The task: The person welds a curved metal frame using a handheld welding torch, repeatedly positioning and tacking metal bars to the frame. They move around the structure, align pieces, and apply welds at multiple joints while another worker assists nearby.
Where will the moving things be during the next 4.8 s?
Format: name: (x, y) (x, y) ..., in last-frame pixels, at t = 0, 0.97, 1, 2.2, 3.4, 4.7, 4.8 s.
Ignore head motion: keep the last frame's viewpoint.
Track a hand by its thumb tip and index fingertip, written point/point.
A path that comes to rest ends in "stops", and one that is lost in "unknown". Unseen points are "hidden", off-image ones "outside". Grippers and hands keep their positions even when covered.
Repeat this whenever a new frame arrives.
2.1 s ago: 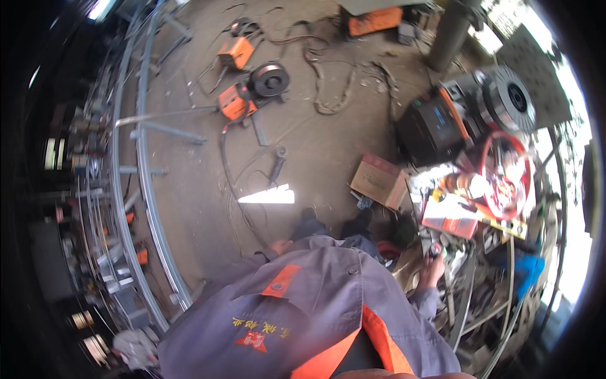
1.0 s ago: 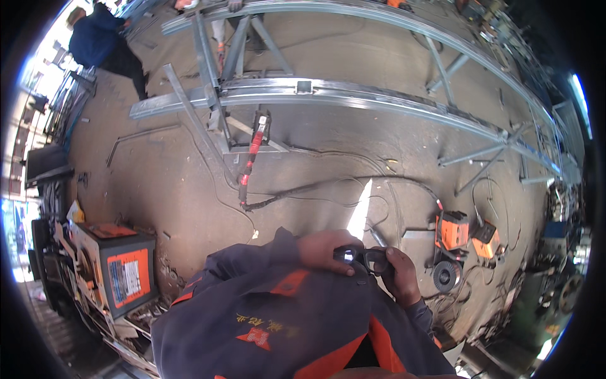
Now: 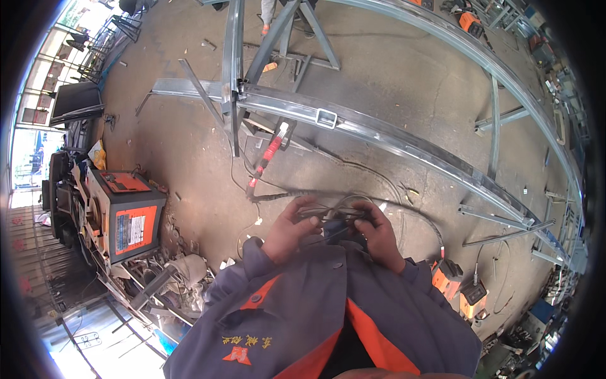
black welding goggles: (335, 214) (295, 194) (296, 193) (278, 201) outside hidden hidden
left hand: (313, 217)/(315, 205) (255, 185)/(254, 165) (257, 186)/(254, 165) (267, 205)/(273, 190) unknown
right hand: (357, 223)/(352, 205) (312, 192)/(307, 178) (309, 193)/(304, 178) (264, 222)/(265, 207) outside (447, 302)/(441, 302) (453, 298)/(448, 298)

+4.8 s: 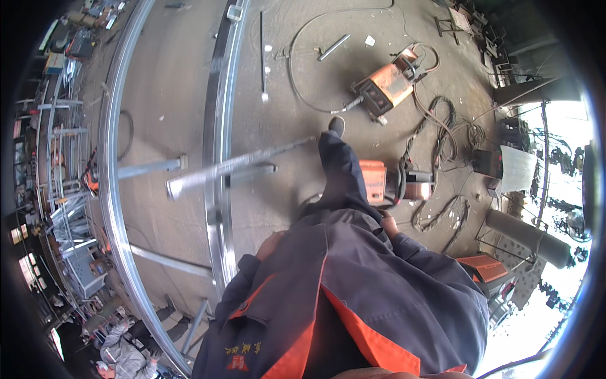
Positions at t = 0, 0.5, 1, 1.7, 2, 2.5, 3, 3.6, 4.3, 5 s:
red-handled welding torch: hidden outside outside outside outside outside outside outside (295, 69) (346, 339)
left hand: (281, 236)/(286, 232) (298, 86)/(295, 87) (340, 11)/(336, 14) outside outside outside outside (418, 24)/(417, 32) (338, 2)/(318, 15) (357, 326)/(345, 323)
right hand: (373, 216)/(376, 211) (397, 113)/(394, 113) (423, 79)/(421, 83) outside/(425, 2) outside (393, 8)/(396, 8) outside outside outside/(318, 13) (292, 53)/(290, 50)

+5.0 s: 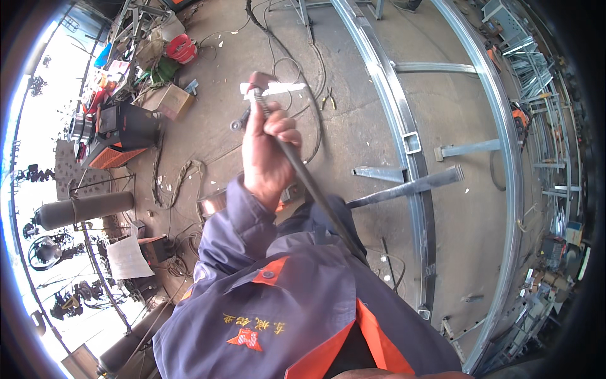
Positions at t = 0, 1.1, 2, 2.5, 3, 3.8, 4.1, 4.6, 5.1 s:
red-handled welding torch: (259, 86) (198, 8) outside outside outside (345, 3) (338, 4) stops
left hand: (250, 103)/(268, 106) (204, 21)/(211, 20) outside outside outside outside outside outside outside
right hand: (372, 291)/(375, 293) (363, 90)/(369, 91) (269, 5)/(268, 18) (288, 10)/(295, 13) outside outside outside outside outside

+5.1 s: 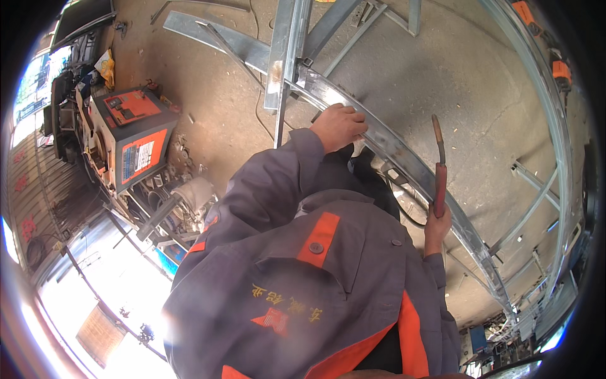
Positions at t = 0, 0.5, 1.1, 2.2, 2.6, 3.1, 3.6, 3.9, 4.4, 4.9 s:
red-handled welding torch: (440, 183) (442, 181) (450, 164) (333, 124) (336, 125) (333, 123) (332, 122) (330, 122) (332, 121) (394, 134)
left hand: (359, 140)/(359, 131) (360, 140)/(358, 131) (363, 141)/(360, 131) (367, 138)/(366, 135) (368, 136)/(367, 134) (370, 136)/(369, 133) (368, 128)/(366, 128) (371, 137)/(374, 130) (368, 137)/(369, 132) (362, 135)/(364, 132)
right hand: (431, 204)/(438, 200) (431, 203)/(438, 199) (437, 196)/(437, 184) (337, 130)/(336, 125) (341, 132)/(339, 128) (337, 129)/(336, 126) (336, 129)/(336, 128) (335, 129)/(335, 128) (336, 129)/(339, 124) (399, 141)/(389, 143)

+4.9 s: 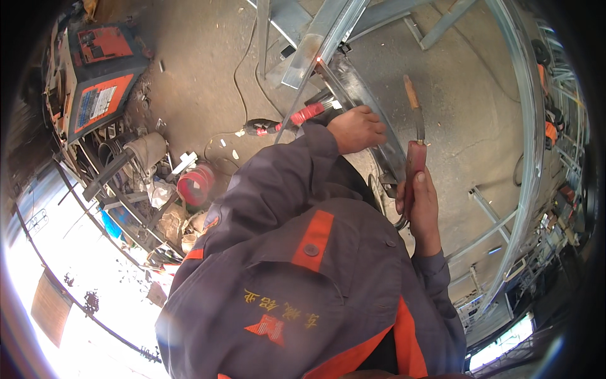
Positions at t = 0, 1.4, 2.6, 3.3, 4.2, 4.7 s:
red-handled welding torch: (416, 159) (362, 124) (366, 121) (441, 175) (455, 213) (359, 241)
left hand: (372, 141)/(374, 139) (370, 139)/(373, 135) (372, 139)/(371, 134) (369, 144)/(377, 141) (283, 250)/(284, 248) (291, 250)/(286, 244)
right hand: (422, 169)/(404, 162) (372, 136)/(356, 134) (371, 132)/(364, 126) (440, 186)/(429, 177) (462, 211)/(450, 206) (349, 248)/(352, 241)

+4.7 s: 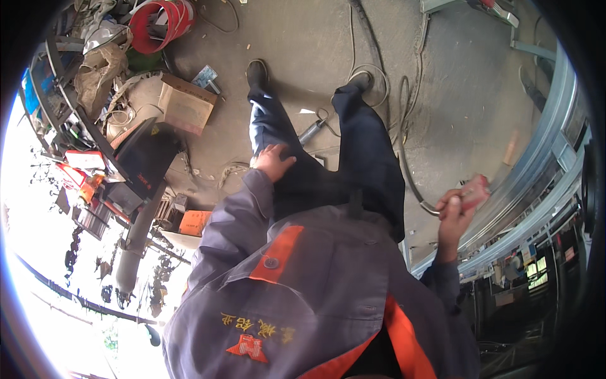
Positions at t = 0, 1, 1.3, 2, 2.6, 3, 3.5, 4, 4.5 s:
red-handled welding torch: (475, 191) (429, 147) (435, 165) (433, 159) (454, 135) (468, 178) (471, 150) (430, 20) outside
gray angle grinder: (311, 131) (311, 131) (311, 131) (306, 147) (276, 158) (259, 108) outside hidden hidden
left hand: (292, 159)/(283, 146) (302, 171)/(304, 169) (308, 144)/(317, 144) (307, 147)/(312, 143) (312, 171)/(296, 155) (287, 129)/(269, 105) unknown
right hand: (451, 196)/(455, 185) (416, 158)/(430, 139) (422, 167)/(432, 152) (420, 166)/(426, 157) (438, 143)/(450, 130) (450, 170)/(453, 170) (448, 137)/(448, 145) (404, 18)/(407, 25) outside

